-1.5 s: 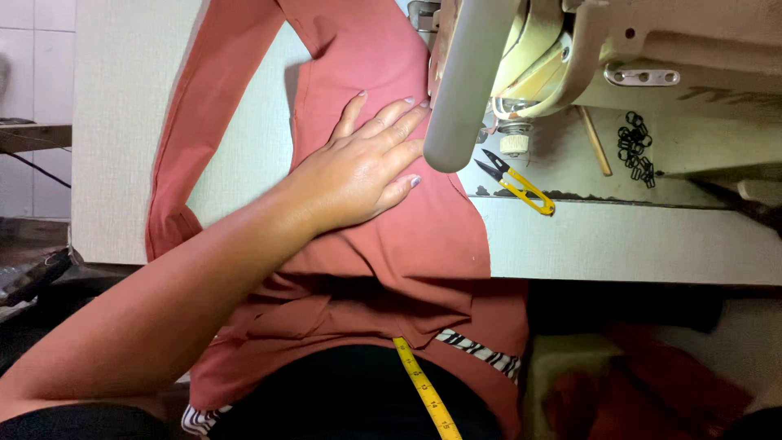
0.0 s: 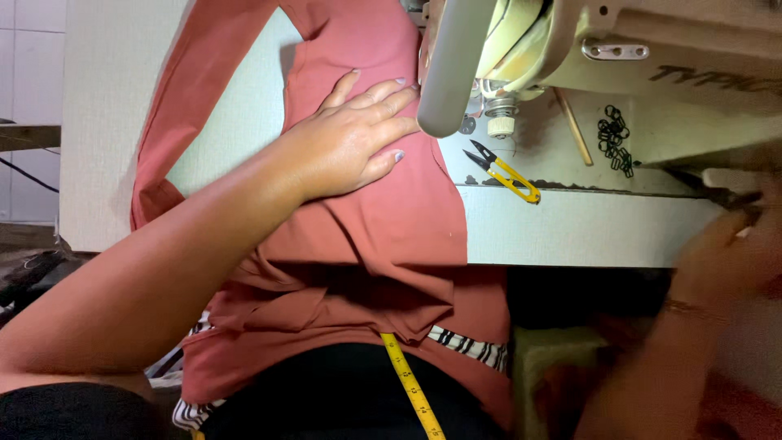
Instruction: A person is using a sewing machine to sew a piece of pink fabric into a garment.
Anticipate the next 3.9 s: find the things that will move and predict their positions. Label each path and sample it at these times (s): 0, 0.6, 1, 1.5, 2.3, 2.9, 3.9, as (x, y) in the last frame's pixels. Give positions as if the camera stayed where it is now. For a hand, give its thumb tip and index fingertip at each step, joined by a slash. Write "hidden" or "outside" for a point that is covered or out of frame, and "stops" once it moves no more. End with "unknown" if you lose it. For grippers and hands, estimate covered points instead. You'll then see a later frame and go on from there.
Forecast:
pink fabric garment: (364, 199) (365, 195) (367, 204) (358, 204) (319, 219) (320, 218) (328, 216)
left hand: (393, 157)/(417, 126) (393, 160)/(423, 131) (395, 168)/(417, 136) (246, 248)/(207, 203) (181, 121)/(173, 60) (352, 227)/(343, 187) (345, 132)/(342, 106)

